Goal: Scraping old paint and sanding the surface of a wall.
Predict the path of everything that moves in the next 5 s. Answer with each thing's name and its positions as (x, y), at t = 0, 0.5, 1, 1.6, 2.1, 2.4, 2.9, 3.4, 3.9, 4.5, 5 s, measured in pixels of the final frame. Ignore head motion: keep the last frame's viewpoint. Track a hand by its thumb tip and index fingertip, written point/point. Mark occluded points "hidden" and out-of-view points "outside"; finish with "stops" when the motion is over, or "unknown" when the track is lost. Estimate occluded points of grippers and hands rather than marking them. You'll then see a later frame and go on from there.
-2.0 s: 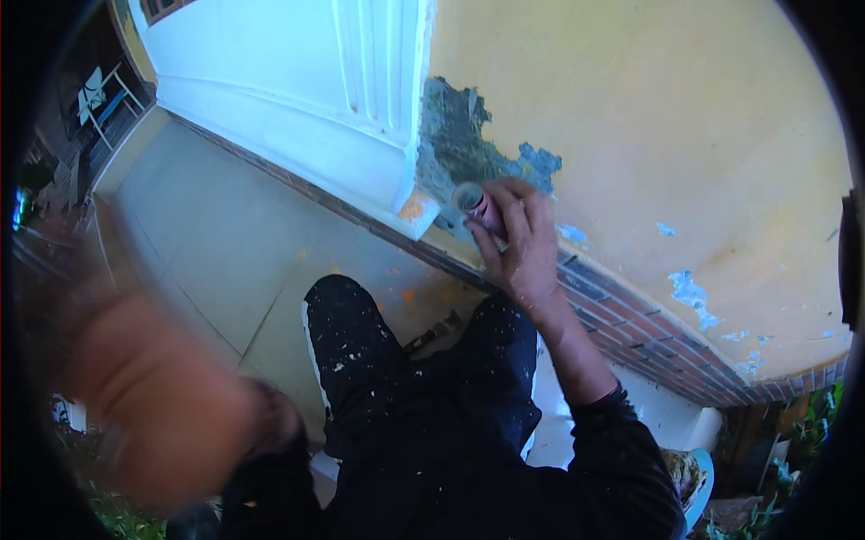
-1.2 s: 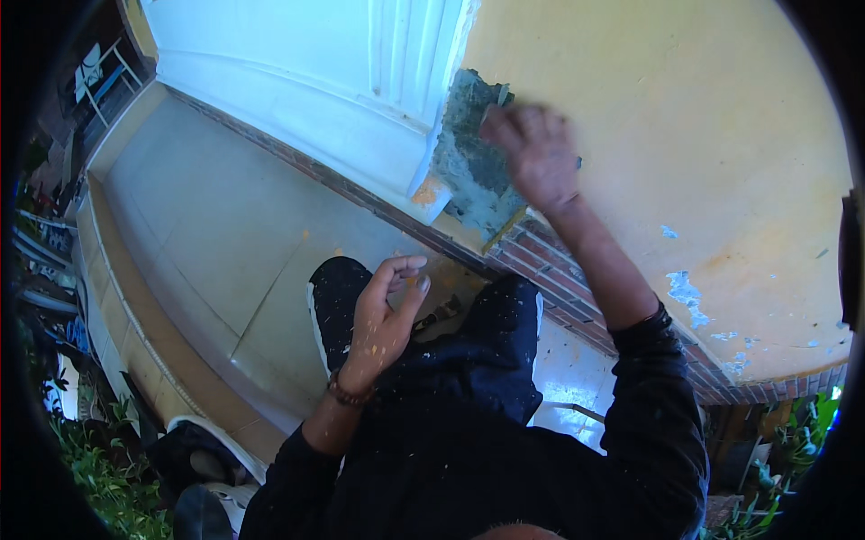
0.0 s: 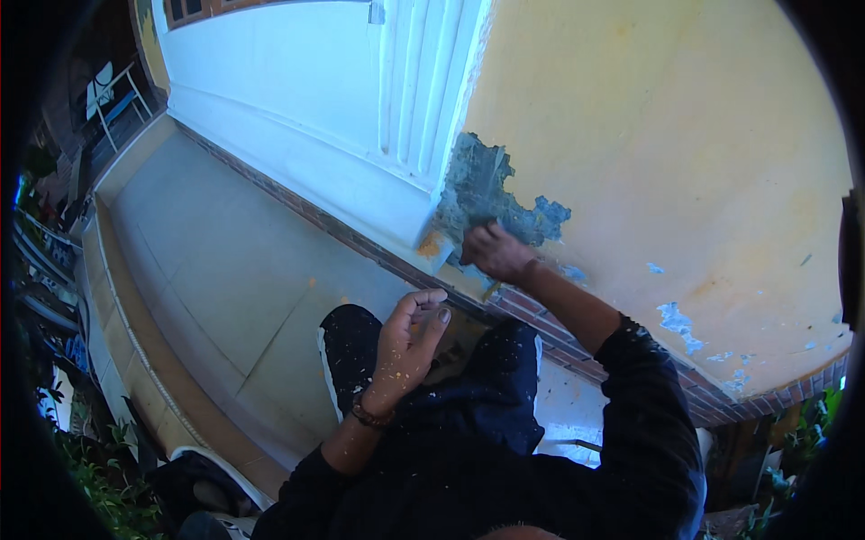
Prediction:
reddish-brown folded sandpaper: (472, 248) (461, 284) (474, 131) (450, 218) (481, 122) (478, 170) (491, 156) (463, 137) (500, 212) (501, 211) (507, 152)
left hand: (442, 316)/(438, 297) (430, 307)/(426, 290) (477, 163)/(451, 129) (459, 207)/(446, 184) (483, 145)/(469, 113) (489, 177)/(480, 144) (491, 181)/(477, 145) (482, 174)/(469, 137) (487, 217)/(495, 183) (492, 207)/(500, 173) (496, 176)/(505, 134)
right hand: (480, 236)/(469, 230) (460, 289)/(458, 282) (482, 345)/(490, 315) (463, 373)/(462, 361) (465, 369)/(464, 359) (466, 371)/(466, 361) (462, 372)/(462, 363) stops

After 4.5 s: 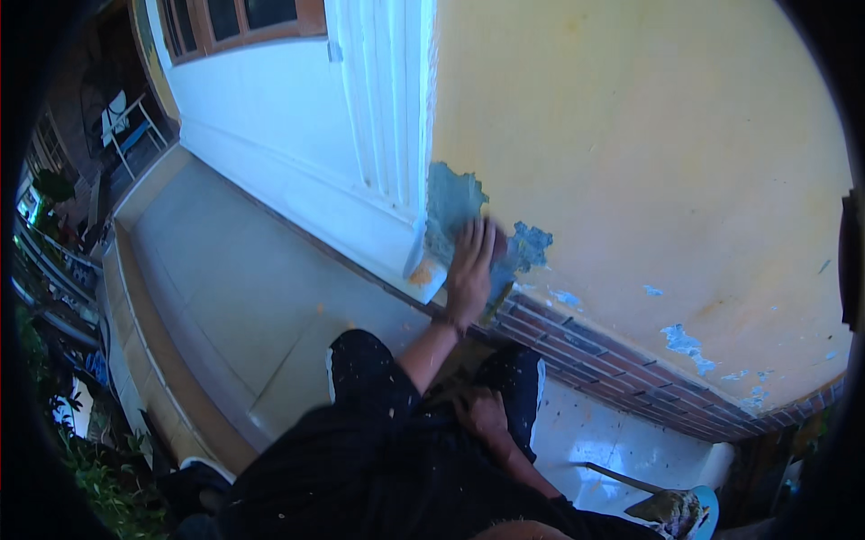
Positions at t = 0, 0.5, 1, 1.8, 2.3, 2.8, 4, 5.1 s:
reddish-brown folded sandpaper: (492, 240) (495, 179) (497, 189) (483, 245) (503, 171) (496, 280) (502, 286) (451, 360)
left hand: (484, 236)/(489, 201) (485, 204)/(489, 162) (480, 216)/(488, 179) (481, 246)/(490, 212) (505, 218)/(507, 182) (490, 284)/(505, 256) (488, 293)/(513, 277) (445, 366)/(449, 350)
right hand: (456, 402)/(460, 391) (460, 402)/(464, 392) (459, 402)/(464, 392) (457, 400)/(460, 390) (458, 407)/(462, 393) (455, 400)/(458, 389) (457, 402)/(458, 387) (490, 287)/(501, 246)

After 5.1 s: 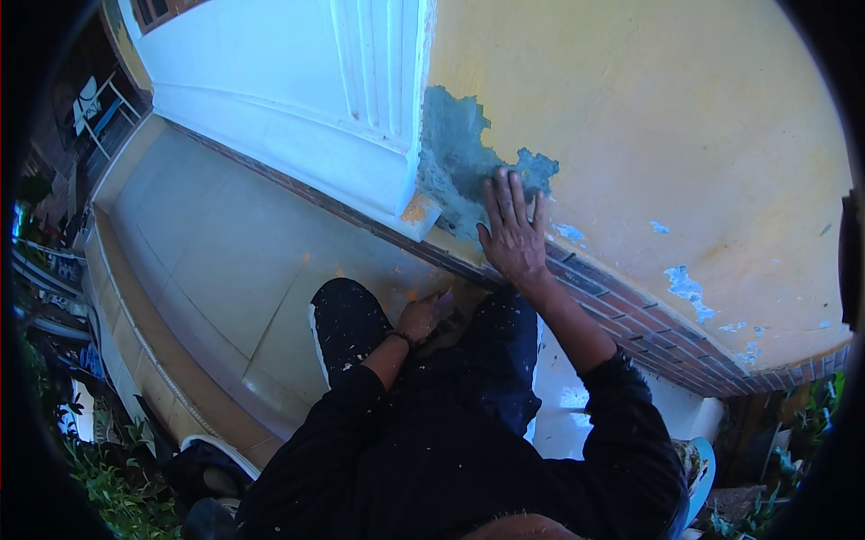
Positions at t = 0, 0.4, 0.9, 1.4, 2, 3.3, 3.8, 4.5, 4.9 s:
reddish-brown folded sandpaper: (443, 304) (440, 300) (438, 293) (512, 188) (520, 187) (438, 289) (426, 296) stops
paint scraper with black and yellow handle: (438, 335) (438, 335) (438, 335) (438, 335) (438, 335) (446, 306) (601, 229) (575, 224) (571, 220)
left hand: (438, 310)/(441, 293) (436, 310)/(437, 293) (435, 300)/(434, 280) (504, 197)/(519, 173) (500, 218)/(529, 199) (449, 312)/(435, 294) (450, 323)/(441, 317) (528, 265)/(515, 235) (499, 201)/(517, 223)
right hand: (484, 221)/(495, 177) (491, 215)/(509, 168) (482, 224)/(488, 178) (455, 327)/(462, 305) (450, 327)/(456, 311) (453, 319)/(452, 295) (612, 232)/(634, 205) (588, 236)/(588, 213) (571, 232)/(569, 213)

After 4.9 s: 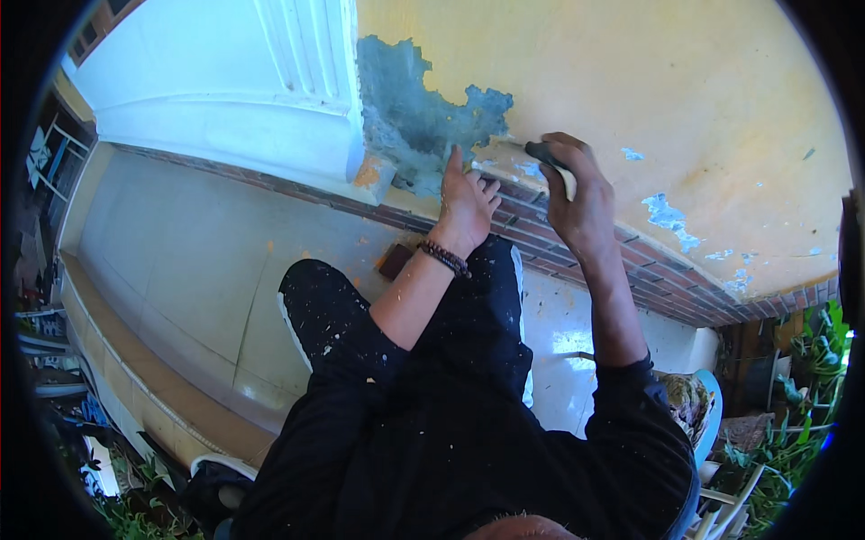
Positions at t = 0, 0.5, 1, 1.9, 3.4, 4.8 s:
paint scraper with black and yellow handle: (535, 151) (505, 168) (485, 191) (475, 164) (511, 165) (499, 136)
left hand: (455, 146)/(480, 168) (460, 153)/(490, 180) (490, 189)/(500, 192) (485, 157)/(489, 168) (456, 151)/(483, 167) (445, 154)/(459, 156)
right hand: (538, 166)/(532, 145) (520, 205)/(514, 181) (475, 245)/(487, 233) (460, 202)/(478, 176) (498, 169)/(502, 140) (503, 149)/(509, 125)

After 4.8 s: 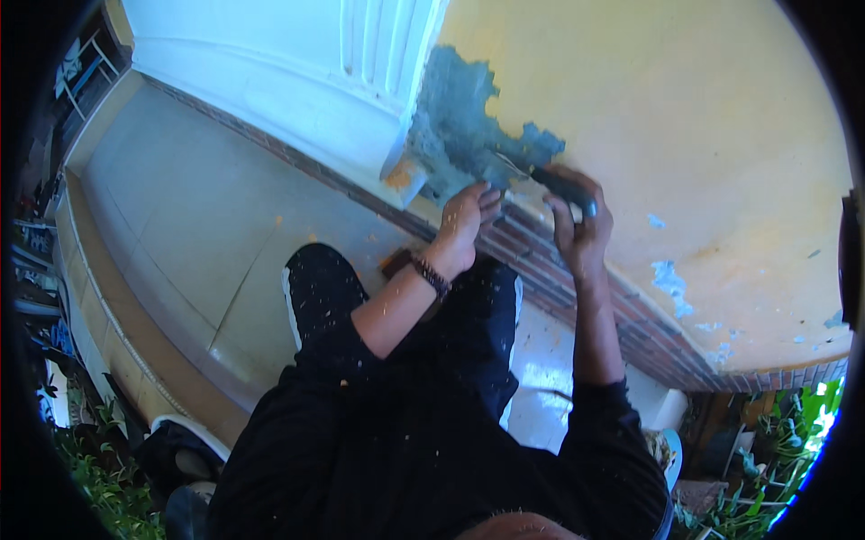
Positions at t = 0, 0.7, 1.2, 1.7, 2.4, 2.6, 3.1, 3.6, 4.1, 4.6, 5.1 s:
paint scraper with black and yellow handle: (545, 178) (443, 193) (466, 167) (435, 164) (451, 162) (450, 183) (455, 211) (466, 208) (460, 216) (464, 211) (465, 220)
left hand: (481, 178)/(493, 182) (469, 210)/(462, 178) (468, 166)/(465, 154) (430, 168)/(430, 156) (449, 165)/(452, 156) (445, 186)/(445, 174) (398, 225)/(423, 221) (460, 218)/(449, 219) (456, 232)/(450, 223) (458, 219)/(452, 212) (457, 235)/(453, 230)
right hand: (543, 190)/(555, 169) (461, 223)/(467, 186) (396, 322)/(400, 304) (393, 329)/(396, 315) (389, 329)/(393, 318) (407, 284)/(403, 275) (468, 207)/(460, 211) (478, 203)/(472, 213) (469, 219)/(447, 222) (477, 207)/(455, 214) (476, 224)/(447, 229)

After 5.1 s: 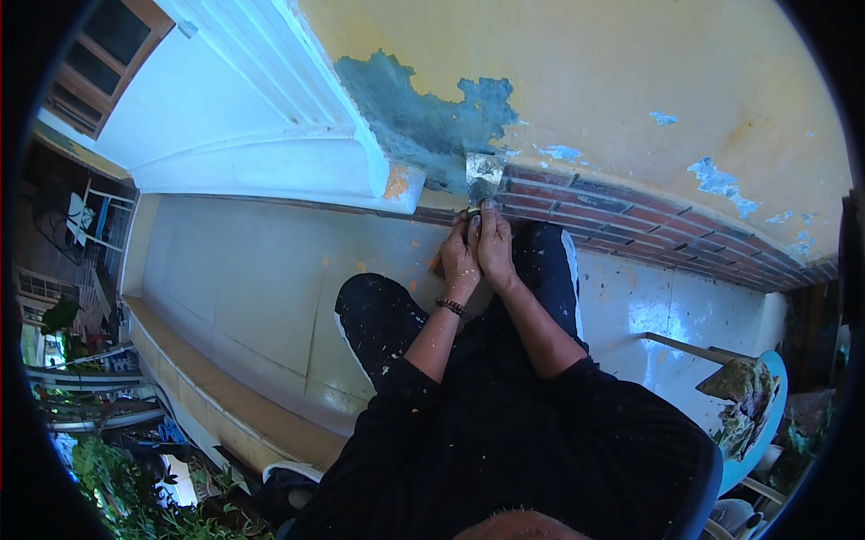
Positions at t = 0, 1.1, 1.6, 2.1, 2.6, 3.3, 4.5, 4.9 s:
paint scraper with black and yellow handle: (478, 201) (483, 186) (510, 206) (539, 188) (538, 178) (537, 179) (524, 170) (518, 181)
left hand: (476, 220)/(474, 215) (477, 205)/(479, 203) (487, 223)/(485, 219) (518, 206)/(496, 172) (553, 200)/(527, 155) (551, 211)/(522, 163) (548, 209)/(522, 163) (532, 205)/(506, 161)
right hand: (488, 202)/(464, 218) (490, 187)/(471, 204) (501, 215)/(502, 205) (545, 218)/(546, 182) (552, 203)/(545, 179) (546, 201)/(539, 173) (542, 195)/(537, 172) (529, 196)/(523, 175)

